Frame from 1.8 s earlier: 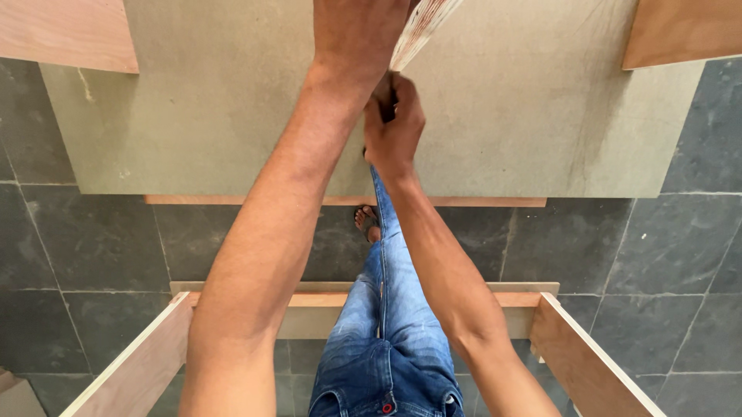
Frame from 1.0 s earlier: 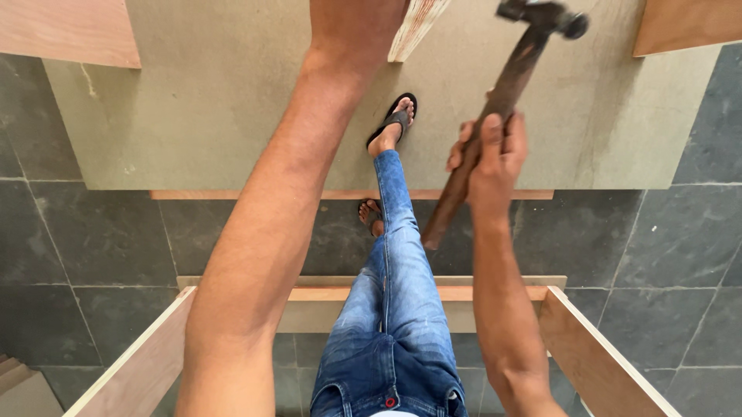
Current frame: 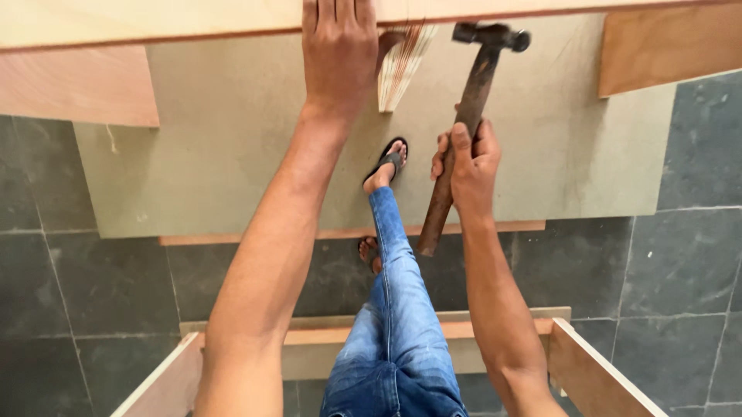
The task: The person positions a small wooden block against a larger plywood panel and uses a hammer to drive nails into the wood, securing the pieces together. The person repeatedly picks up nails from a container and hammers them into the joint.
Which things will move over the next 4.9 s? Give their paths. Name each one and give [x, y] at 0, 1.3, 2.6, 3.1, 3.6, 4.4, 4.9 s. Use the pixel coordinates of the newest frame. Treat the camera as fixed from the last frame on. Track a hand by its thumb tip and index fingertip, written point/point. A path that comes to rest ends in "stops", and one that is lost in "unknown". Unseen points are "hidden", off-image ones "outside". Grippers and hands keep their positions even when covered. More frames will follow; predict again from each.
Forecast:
ball-peen hammer with wooden handle: [470, 116] [471, 145] outside outside outside outside outside
left hand: [403, 35]/outside [397, 23]/outside [433, 34]/outside [424, 55]/outside [405, 63]/[409, 11] [408, 58]/[410, 11] [408, 56]/[412, 10]
right hand: [459, 125]/[454, 110] [466, 141]/[455, 136] outside outside outside outside outside

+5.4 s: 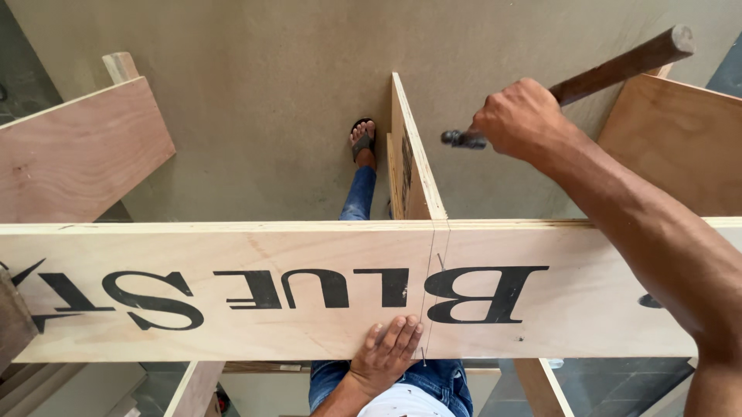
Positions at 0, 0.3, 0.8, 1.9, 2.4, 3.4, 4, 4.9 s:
ball-peen hammer with wooden handle: [554, 96] [538, 100] [522, 128] outside [456, 358] [443, 348] stops
left hand: [414, 349]/[418, 325] [415, 349]/[419, 326] [413, 345]/[418, 323] [427, 355]/[412, 332] [404, 337]/[401, 332] [402, 327]/[394, 326] [403, 325]/[395, 324] [403, 341]/[401, 344]
right hand: [501, 125]/[492, 128] [481, 103]/[467, 83] [459, 128]/[448, 107] outside [448, 363]/[459, 356] [441, 345]/[441, 338] stops

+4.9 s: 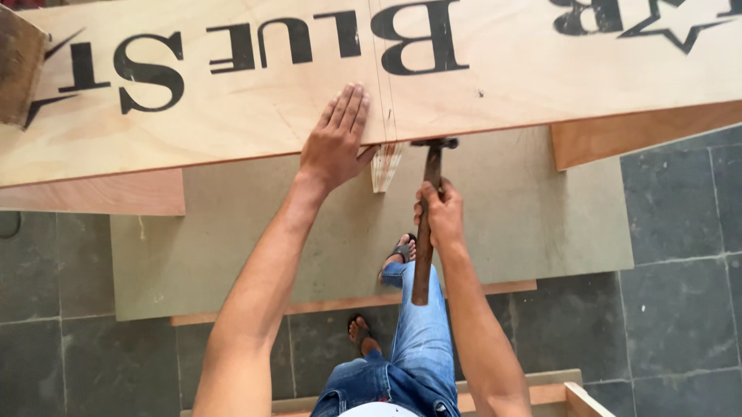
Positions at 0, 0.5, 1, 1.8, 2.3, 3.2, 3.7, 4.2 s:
ball-peen hammer with wooden handle: [429, 203] [439, 201] [456, 201] [435, 188] [439, 179] [429, 222] [438, 215] [434, 199]
left hand: [376, 150]/[363, 94] [389, 150]/[358, 93] [397, 147]/[366, 92] [396, 148]/[370, 91] [396, 147]/[369, 91] [374, 150]/[368, 96] stops
right hand: [427, 183]/[425, 184] [436, 182]/[435, 184] [444, 204]/[449, 187] [427, 194]/[428, 187] [421, 187]/[426, 184] [421, 224]/[430, 218] [431, 192]/[442, 166] [429, 166]/[439, 143]

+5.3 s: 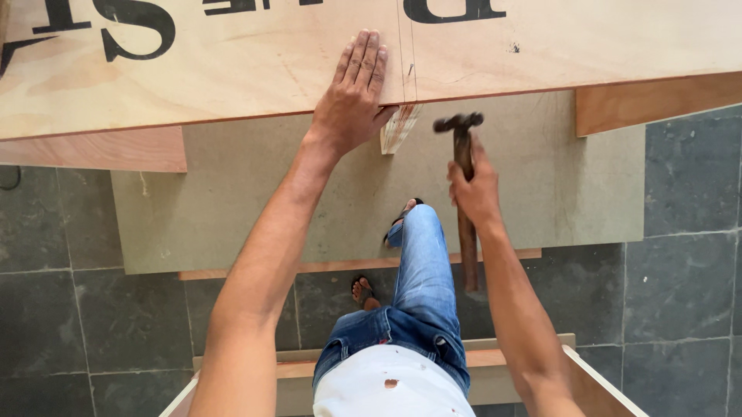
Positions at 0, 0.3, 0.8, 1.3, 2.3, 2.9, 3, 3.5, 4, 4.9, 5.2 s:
ball-peen hammer with wooden handle: [465, 185] [486, 171] [487, 105] [502, 76] [542, 150] [451, 107] [447, 99] [457, 106] [466, 116] [460, 119] [501, 134]
left hand: [397, 109]/[378, 45] [398, 104]/[369, 39] [398, 106]/[371, 42] [394, 111]/[373, 42] [396, 114]/[373, 46] [380, 147]/[376, 95] [378, 145]/[374, 95] [374, 142]/[374, 98] [375, 143]/[374, 99] [405, 102]/[397, 56] [400, 103]/[398, 58]
right hand: [452, 164]/[466, 133] [473, 171]/[487, 128] [500, 153]/[513, 132] [509, 146]/[527, 132] [496, 165]/[510, 151] [463, 152]/[477, 141] [464, 152]/[479, 139] [466, 159]/[480, 144] [463, 164]/[475, 154] [463, 153]/[472, 149] [515, 154]/[532, 137]

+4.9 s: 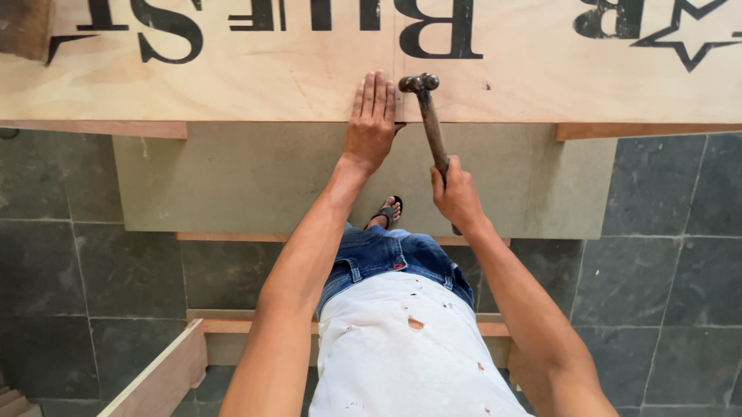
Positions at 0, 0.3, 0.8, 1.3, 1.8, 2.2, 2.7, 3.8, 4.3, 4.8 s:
ball-peen hammer with wooden handle: [435, 139] [465, 157] [456, 185] [458, 198] [490, 11] outside outside outside outside outside
left hand: [392, 118]/[388, 80] [388, 120]/[388, 83] [385, 125]/[387, 84] [405, 128]/[387, 79] [387, 36]/[371, 13] outside outside outside outside outside
right hand: [434, 167]/[443, 164] [474, 174]/[488, 162] [455, 177]/[461, 177] [474, 209]/[482, 203] [471, 43]/[485, 38] outside outside outside outside outside

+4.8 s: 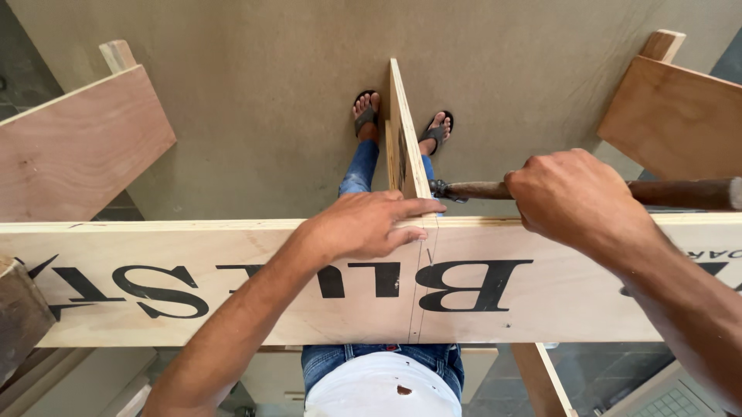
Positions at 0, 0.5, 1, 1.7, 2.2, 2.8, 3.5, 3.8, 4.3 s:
ball-peen hammer with wooden handle: [568, 191] [562, 174] [545, 169] [546, 226] [502, 357] [473, 313] [471, 291] [529, 367] [533, 376]
left hand: [422, 236]/[438, 209] [426, 240]/[439, 210] [426, 241]/[438, 214] [422, 229]/[436, 205] [425, 217]/[436, 191] [425, 213]/[436, 187] [428, 218]/[438, 193] [406, 233]/[409, 198] [384, 311]/[382, 295]
right hand: [537, 192]/[534, 204] [526, 177]/[535, 184] [517, 176]/[524, 183] [539, 289]/[550, 281] [491, 387]/[509, 382] [478, 366]/[495, 363] [473, 338]/[489, 338] [501, 394]/[519, 398] [498, 396]/[515, 391]

